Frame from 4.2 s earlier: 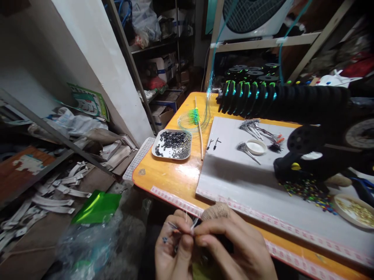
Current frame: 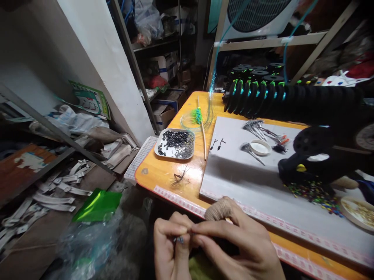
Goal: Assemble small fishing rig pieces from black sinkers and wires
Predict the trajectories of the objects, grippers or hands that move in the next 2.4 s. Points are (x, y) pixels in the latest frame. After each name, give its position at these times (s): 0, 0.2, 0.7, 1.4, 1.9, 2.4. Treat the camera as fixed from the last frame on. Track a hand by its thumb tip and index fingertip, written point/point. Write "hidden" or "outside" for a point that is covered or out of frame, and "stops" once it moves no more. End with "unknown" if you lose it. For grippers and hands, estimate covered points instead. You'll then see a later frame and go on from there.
wire bunch with gray-blue stoppers: (179, 240) (157, 228) (161, 184) (165, 150) (170, 227) (168, 230)
left hand: (184, 231)/(183, 236) (164, 224)/(165, 232) (180, 144)/(181, 144) (181, 150)/(180, 151) (194, 220)/(181, 226) (191, 225)/(179, 230)

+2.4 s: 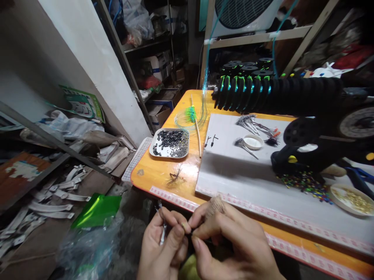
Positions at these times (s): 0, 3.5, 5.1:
wire bunch with gray-blue stoppers: (163, 229) (167, 222) (127, 240)
left hand: (184, 222)/(174, 229) (180, 218)/(178, 233) (148, 228)/(150, 236)
right hand: (199, 234)/(198, 246) (194, 217)/(187, 225) (205, 225)/(194, 231)

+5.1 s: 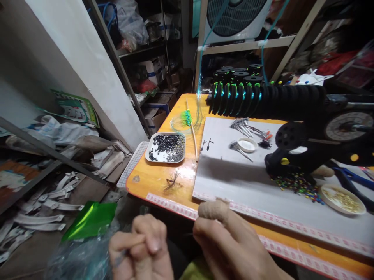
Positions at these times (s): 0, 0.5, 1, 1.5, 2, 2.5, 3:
wire bunch with orange-brown stoppers: (171, 184) (171, 184) (169, 180) (186, 234) (183, 225) (190, 232) (176, 222)
wire bunch with gray-blue stoppers: (121, 257) (141, 190) (148, 206) (157, 226) (163, 235) (168, 245) (147, 235)
left hand: (143, 242)/(145, 250) (161, 179)/(165, 175) (175, 181)/(178, 185) (183, 213)/(189, 222) (183, 220)/(190, 224) (185, 227)/(194, 232) (163, 212)/(171, 217)
right hand: (202, 233)/(191, 240) (206, 216)/(203, 227) (207, 208)/(201, 213) (209, 210)/(203, 218) (212, 216)/(205, 223) (201, 236)/(192, 227) (217, 218)/(211, 223)

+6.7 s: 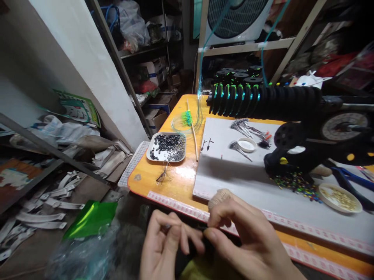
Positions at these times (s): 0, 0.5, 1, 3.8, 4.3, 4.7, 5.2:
wire bunch with gray-blue stoppers: (168, 227) (168, 232) (169, 238) hidden hidden hidden (153, 202)
right hand: (210, 224)/(214, 236) (198, 225)/(189, 228) (204, 228)/(196, 233) (180, 240)/(172, 247) unknown

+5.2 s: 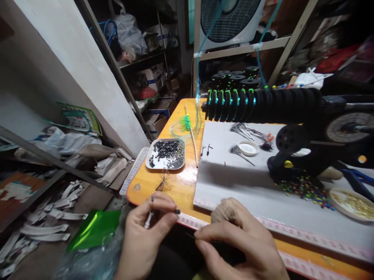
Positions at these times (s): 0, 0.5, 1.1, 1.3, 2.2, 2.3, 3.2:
wire bunch with gray-blue stoppers: (149, 217) (157, 260) (159, 263) (157, 262) (156, 266) stops
small black sinker: (177, 212) (186, 257) (188, 261) (186, 258) (186, 261) stops
left hand: (175, 211)/(170, 211) (191, 260)/(179, 254) (193, 263)/(181, 259) (193, 260)/(178, 251) (193, 261)/(178, 257) (192, 260)/(177, 255) (190, 263)/(177, 260)
right hand: (205, 235)/(199, 242) (211, 259)/outside (210, 259)/(214, 279) (211, 258)/(211, 275) (210, 260)/(205, 276) (209, 259)/(203, 275) (212, 265)/outside

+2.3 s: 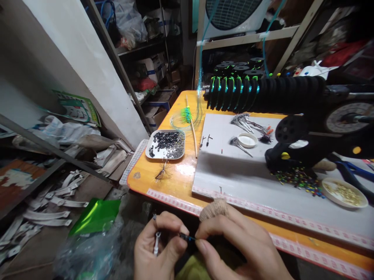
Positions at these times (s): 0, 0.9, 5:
right hand: (206, 236)/(200, 248) (209, 241)/(206, 255) (201, 215)/(195, 222)

